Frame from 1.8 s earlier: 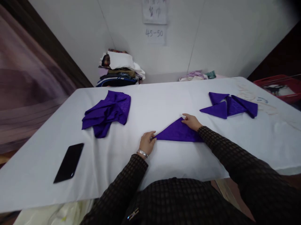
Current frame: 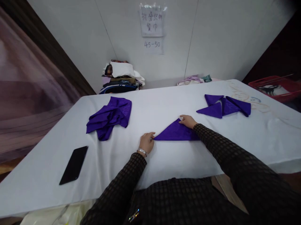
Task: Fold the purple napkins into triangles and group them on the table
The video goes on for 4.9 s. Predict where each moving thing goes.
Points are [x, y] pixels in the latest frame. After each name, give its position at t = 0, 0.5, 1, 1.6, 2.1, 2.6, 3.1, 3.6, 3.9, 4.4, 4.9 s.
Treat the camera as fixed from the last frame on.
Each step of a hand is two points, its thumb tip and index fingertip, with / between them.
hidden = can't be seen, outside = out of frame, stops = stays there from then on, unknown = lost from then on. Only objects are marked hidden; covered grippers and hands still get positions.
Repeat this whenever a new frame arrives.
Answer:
purple napkin: [177, 132] [182, 132] [182, 132] [183, 131] [183, 131] [182, 132] [181, 131] [179, 133] [175, 132] [175, 133] [178, 143]
left hand: [150, 141]/[155, 134] [180, 129]/[182, 122] [179, 129]/[179, 122] [179, 129]/[179, 122] [179, 129]/[179, 122] [179, 129]/[179, 122] [179, 130]/[179, 123] [181, 131]/[182, 123] [169, 130]/[168, 122] [159, 141]/[157, 139] [168, 165]/[165, 167]
right hand: [179, 122]/[179, 117] [180, 121]/[178, 117] [184, 126]/[182, 117] [204, 137]/[203, 128] [213, 137]/[212, 130] [208, 138]/[205, 133] [183, 137]/[182, 128] [172, 127]/[173, 119] [172, 128]/[174, 120] [172, 131]/[173, 122] [176, 144]/[171, 133]

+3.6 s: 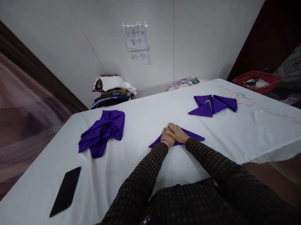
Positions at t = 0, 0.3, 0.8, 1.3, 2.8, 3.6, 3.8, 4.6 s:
purple napkin: [175, 137] [171, 138] [171, 138] [174, 148] [181, 143] [181, 144] [181, 144] [179, 145]
left hand: [177, 136]/[177, 127] [164, 137]/[163, 129] [156, 149]/[154, 147] [166, 174]/[164, 177] [183, 150]/[177, 141] [175, 138]/[175, 134] [175, 138]/[174, 134] [169, 137]/[175, 135]
right hand: [167, 133]/[167, 124] [167, 134]/[168, 126] [168, 137]/[167, 128] [173, 150]/[166, 139] [205, 123]/[204, 121] [202, 131]/[201, 132] [202, 131]/[201, 131] [197, 140]/[196, 130]

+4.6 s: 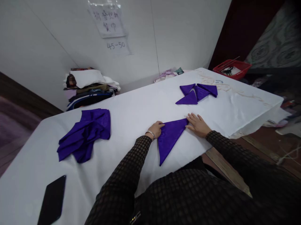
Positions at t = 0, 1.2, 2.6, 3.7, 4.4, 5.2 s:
purple napkin: [169, 134] [169, 131] [172, 132] [178, 131] stops
left hand: [160, 128]/[165, 125] [157, 129]/[164, 125] [158, 136]/[162, 132] [163, 134]/[164, 134] [164, 131]/[164, 135] [163, 131]/[162, 133]
right hand: [186, 127]/[184, 118] [164, 151]/[159, 150] [172, 149]/[165, 146] [185, 122]/[185, 123] [183, 119]/[186, 116] [185, 117]/[185, 114]

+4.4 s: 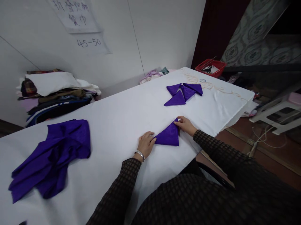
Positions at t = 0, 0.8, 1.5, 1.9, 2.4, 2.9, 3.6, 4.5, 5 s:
left hand: [155, 139]/[156, 142] [155, 138]/[153, 140] [153, 138]/[154, 141] [152, 138]/[153, 141] [150, 138]/[150, 140] [155, 137]/[159, 131] [171, 142]/[169, 132] [171, 141]/[168, 131] [170, 142]/[173, 133]
right hand: [174, 122]/[176, 119] [175, 119]/[175, 117] [174, 121]/[173, 118] [175, 120]/[174, 118] [176, 120]/[174, 120] [177, 123]/[174, 124] [171, 125]/[166, 122] [169, 127]/[169, 120] [153, 141]/[154, 124]

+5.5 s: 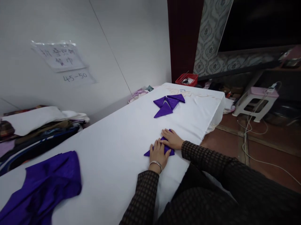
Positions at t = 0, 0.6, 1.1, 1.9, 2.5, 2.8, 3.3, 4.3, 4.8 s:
left hand: [169, 150]/[164, 141] [165, 150]/[160, 142] [148, 155]/[148, 152] [151, 158]/[153, 161] [158, 149]/[156, 151] [158, 150]/[156, 153] [154, 151]/[155, 155] [153, 152]/[153, 149] [172, 152]/[162, 142]

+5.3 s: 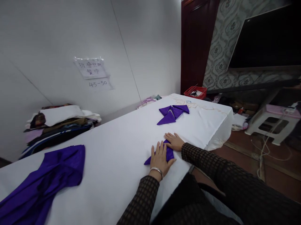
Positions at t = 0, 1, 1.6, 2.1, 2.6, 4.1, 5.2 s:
purple napkin: [166, 153] [165, 156] [165, 153] [165, 155] [165, 150] [163, 155] [159, 155]
left hand: [173, 159]/[165, 146] [175, 162]/[167, 149] [175, 162]/[166, 149] [175, 162]/[166, 149] [176, 161]/[167, 149] [158, 167]/[156, 157] [148, 165]/[147, 165]
right hand: [164, 144]/[163, 136] [157, 150]/[156, 142] [164, 137]/[164, 131] [159, 147]/[157, 141] [167, 135]/[168, 129] [162, 160]/[160, 148] [160, 162]/[158, 148]

